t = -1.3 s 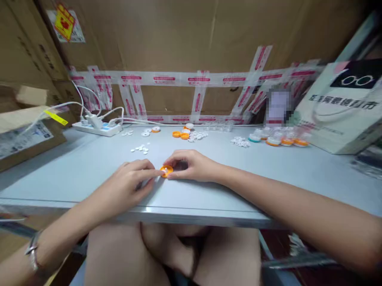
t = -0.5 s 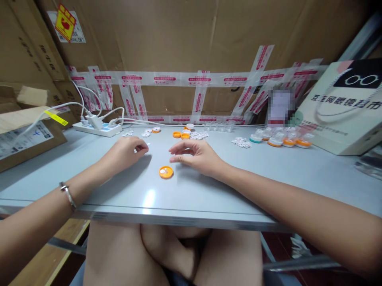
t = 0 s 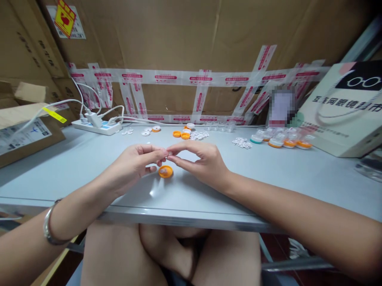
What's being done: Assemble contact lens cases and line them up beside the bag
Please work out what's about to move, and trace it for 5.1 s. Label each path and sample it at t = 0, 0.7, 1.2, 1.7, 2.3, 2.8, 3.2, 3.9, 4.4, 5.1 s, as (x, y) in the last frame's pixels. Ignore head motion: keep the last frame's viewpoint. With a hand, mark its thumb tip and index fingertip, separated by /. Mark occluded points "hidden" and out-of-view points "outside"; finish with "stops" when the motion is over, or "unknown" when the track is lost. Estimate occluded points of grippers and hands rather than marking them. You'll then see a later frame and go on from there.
small white plastic gear: (167, 153) (169, 171) (169, 172) (168, 173) (169, 174) (169, 173) (168, 173) (169, 168) (169, 169) (170, 174)
left hand: (171, 153)/(166, 161) (168, 176)/(168, 171) (168, 177)/(168, 171) (168, 176)/(168, 171) (169, 176)/(167, 172) (164, 177)/(168, 168) (162, 174)/(170, 168) (169, 161)/(170, 162) (167, 162)/(170, 161) (160, 170)/(164, 176)
right hand: (169, 159)/(165, 157) (167, 175)/(168, 172) (167, 176)/(167, 172) (174, 177)/(167, 178) (175, 178)/(172, 183) (170, 180)/(168, 165) (168, 179)/(167, 161) (167, 167)/(168, 155) (166, 167)/(169, 156) (167, 176)/(170, 159)

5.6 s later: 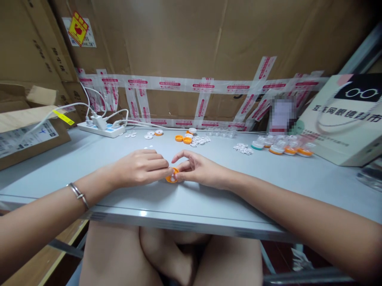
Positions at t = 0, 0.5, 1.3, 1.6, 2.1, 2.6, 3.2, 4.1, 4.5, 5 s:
orange round case cap: (173, 176) (172, 176) (171, 176) (171, 176) (171, 176) (171, 176) (171, 175) (172, 165) (172, 165) (174, 161)
small white plastic gear: (173, 179) (173, 179) (173, 179) (172, 179) (172, 179) (172, 178) (173, 177) (172, 168) (172, 167) (175, 164)
left hand: (166, 174)/(169, 177) (172, 170)/(173, 177) (177, 170)/(174, 173) (177, 171)/(174, 172) (177, 170)/(174, 172) (177, 170)/(174, 172) (177, 170)/(173, 172) (171, 164)/(173, 162) (171, 166)/(172, 163) (171, 146)/(169, 146)
right hand: (171, 180)/(173, 163) (171, 180)/(174, 163) (171, 180)/(174, 163) (170, 179)/(175, 163) (171, 180)/(175, 163) (171, 179)/(175, 163) (169, 179)/(175, 163) (172, 171)/(177, 155) (172, 172)/(175, 154) (174, 163)/(173, 155)

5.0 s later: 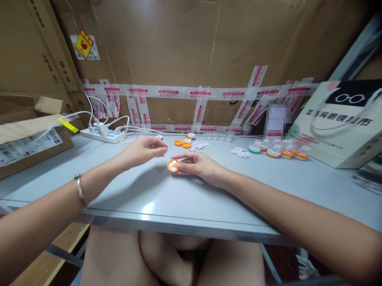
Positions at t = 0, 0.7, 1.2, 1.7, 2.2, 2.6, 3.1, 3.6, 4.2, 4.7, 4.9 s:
orange round case cap: (173, 166) (178, 165) (177, 163) (177, 161) (178, 157) stops
white round case body: (191, 135) (183, 137) (177, 139) (161, 166) (163, 171) stops
left hand: (170, 151)/(169, 151) (198, 135)/(196, 132) (179, 141)/(180, 140) (164, 173)/(166, 169) (173, 160)/(173, 163) (176, 160)/(175, 163) (175, 158)/(173, 163) (170, 160)/(172, 164) (172, 165)/(172, 168) stops
right hand: (173, 168)/(172, 160) (176, 171)/(175, 160) (175, 169)/(174, 159) (177, 169)/(176, 156) (176, 161)/(181, 153) (176, 156)/(185, 156) stops

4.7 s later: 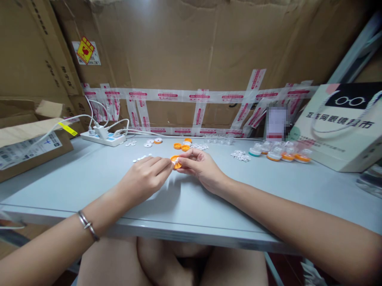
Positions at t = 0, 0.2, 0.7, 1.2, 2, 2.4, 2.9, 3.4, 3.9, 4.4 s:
white round case body: (161, 175) (161, 175) (161, 175) (161, 175) (161, 175) (161, 175) (159, 173) (164, 164) stops
left hand: (169, 169)/(171, 173) (168, 168)/(171, 170) (175, 165)/(174, 165) (177, 165)/(173, 165) (174, 164)/(172, 165) (173, 166)/(170, 164) (161, 179)/(166, 170) (168, 167)/(168, 160) (169, 165)/(169, 161) (168, 171)/(171, 158)
right hand: (174, 159)/(183, 159) (174, 158)/(183, 158) (174, 159)/(182, 159) (173, 161)/(182, 161) (176, 158)/(182, 159) (172, 169)/(173, 155) (172, 169)/(174, 158) (170, 172)/(168, 163) stops

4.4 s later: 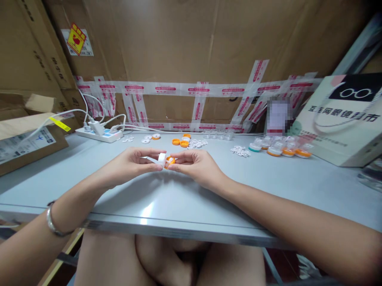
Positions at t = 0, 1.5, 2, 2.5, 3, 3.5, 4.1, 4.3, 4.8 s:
orange round case cap: (170, 163) (171, 162) (171, 164) (172, 167) (171, 163) (175, 161) (175, 153) (175, 151) (180, 153)
white round case body: (162, 160) (167, 162) (167, 164) (168, 167) (168, 163) (163, 166) (157, 170) stops
left hand: (164, 167)/(168, 154) (168, 167)/(169, 168) (168, 168)/(166, 174) (167, 169)/(166, 174) (169, 166)/(167, 168) unknown
right hand: (167, 169)/(166, 159) (169, 169)/(161, 159) (169, 171)/(162, 163) (170, 173)/(163, 166) (167, 172)/(168, 156) (170, 167)/(173, 156) (172, 159)/(177, 152) (174, 152)/(179, 150) (177, 151)/(185, 153)

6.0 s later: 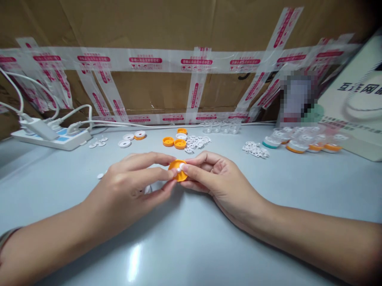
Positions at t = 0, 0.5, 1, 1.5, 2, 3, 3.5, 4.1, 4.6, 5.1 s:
orange round case cap: (178, 171) (176, 165) (177, 167) (175, 177) (178, 182) (181, 185) (181, 189) (177, 200) hidden hidden
white round case body: (146, 189) (143, 188) (141, 187) (154, 167) (160, 168) (169, 174) (171, 179) (166, 186) (164, 177) (163, 174)
small white plastic gear: (175, 172) (174, 165) (173, 169) (170, 179) hidden hidden hidden hidden hidden hidden
left hand: (171, 177)/(177, 181) (168, 173)/(176, 174) (140, 206)/(150, 186) (157, 189)/(161, 173) (168, 191)/(164, 172) (175, 196)/(169, 187) (172, 202)/(169, 197) (171, 213)/(168, 203) (168, 201)/(170, 190) (168, 194)/(168, 186)
right hand: (177, 166)/(189, 168) (177, 173)/(179, 151) (174, 179)/(176, 158) (172, 192)/(173, 166) (172, 200)/(175, 176) (178, 203)/(174, 175) (180, 203)/(174, 180) (173, 209)/(174, 182) (254, 149)/(246, 147) unknown

